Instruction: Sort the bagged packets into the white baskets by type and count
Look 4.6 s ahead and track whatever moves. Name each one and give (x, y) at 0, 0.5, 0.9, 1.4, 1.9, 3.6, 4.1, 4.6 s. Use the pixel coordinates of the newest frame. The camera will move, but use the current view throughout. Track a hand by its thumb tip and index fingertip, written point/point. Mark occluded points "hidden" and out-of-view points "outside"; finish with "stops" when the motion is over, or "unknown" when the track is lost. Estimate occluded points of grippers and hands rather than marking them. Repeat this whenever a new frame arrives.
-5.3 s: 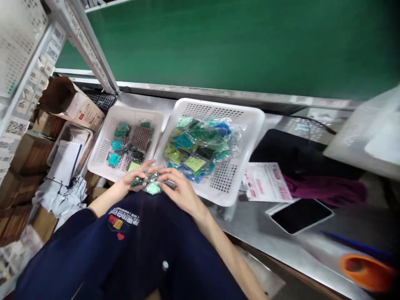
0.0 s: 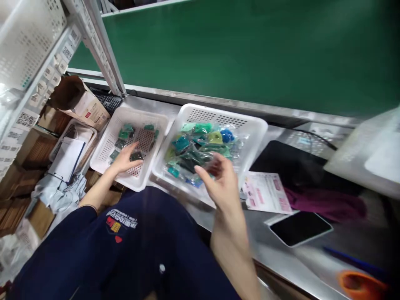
dark green packet: (115, 155) (121, 147) (126, 139) hidden hidden hidden hidden hidden
dark green packet: (136, 155) (136, 155) (136, 155) (122, 160) (168, 144) hidden hidden hidden
bunch of bright green packets: (126, 132) (126, 132) (126, 132) hidden hidden (110, 127) (102, 114) (204, 138)
bunch of dark green packets: (150, 128) (150, 128) (150, 128) (150, 128) (150, 128) (126, 133) (182, 132) hidden
right hand: (193, 166)/(204, 158) (198, 176)/(205, 165) (155, 180)/(154, 171) (121, 164)/(125, 154) (164, 152)/(165, 147) (126, 141)/(127, 137) (169, 139)/(171, 130) (266, 214)/(281, 196)

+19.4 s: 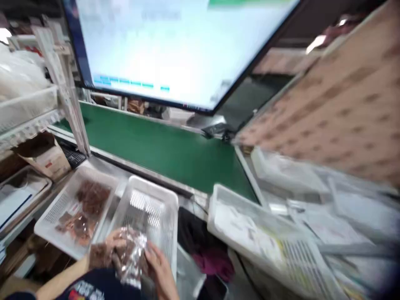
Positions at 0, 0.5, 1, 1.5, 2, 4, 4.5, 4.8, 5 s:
bunch of brown packets: (127, 254) (134, 267) (122, 243) (121, 242) (122, 242) hidden hidden hidden hidden
brown bagged packet: hidden hidden hidden (157, 256) (151, 207) stops
bunch of orange packets: (80, 225) (80, 225) (80, 225) (80, 225) (80, 225) (87, 185) (106, 230) (118, 251) (121, 248)
right hand: (144, 246)/(141, 238) (160, 252)/(163, 251) (141, 242)/(144, 229) (158, 252)/(162, 245) (133, 239)/(132, 230) (146, 250)/(149, 248) (112, 234)/(119, 215) (120, 258)/(130, 237) (130, 261)/(136, 248)

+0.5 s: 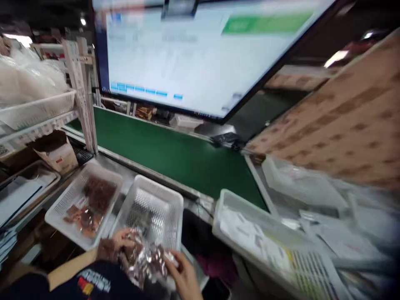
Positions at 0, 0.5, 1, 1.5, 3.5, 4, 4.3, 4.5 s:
bunch of brown packets: (141, 259) (128, 238) (126, 238) (128, 238) hidden hidden hidden hidden
brown bagged packet: hidden hidden (162, 255) (157, 208) stops
bunch of orange packets: (86, 219) (86, 219) (86, 219) (86, 219) (95, 182) (113, 225) (124, 246) (126, 244)
right hand: (166, 249)/(169, 249) (147, 239)/(150, 228) (164, 250)/(168, 244) (139, 235)/(138, 228) (151, 248)/(153, 247) (120, 229)/(125, 212) (126, 252)/(136, 235) (137, 256)/(142, 245)

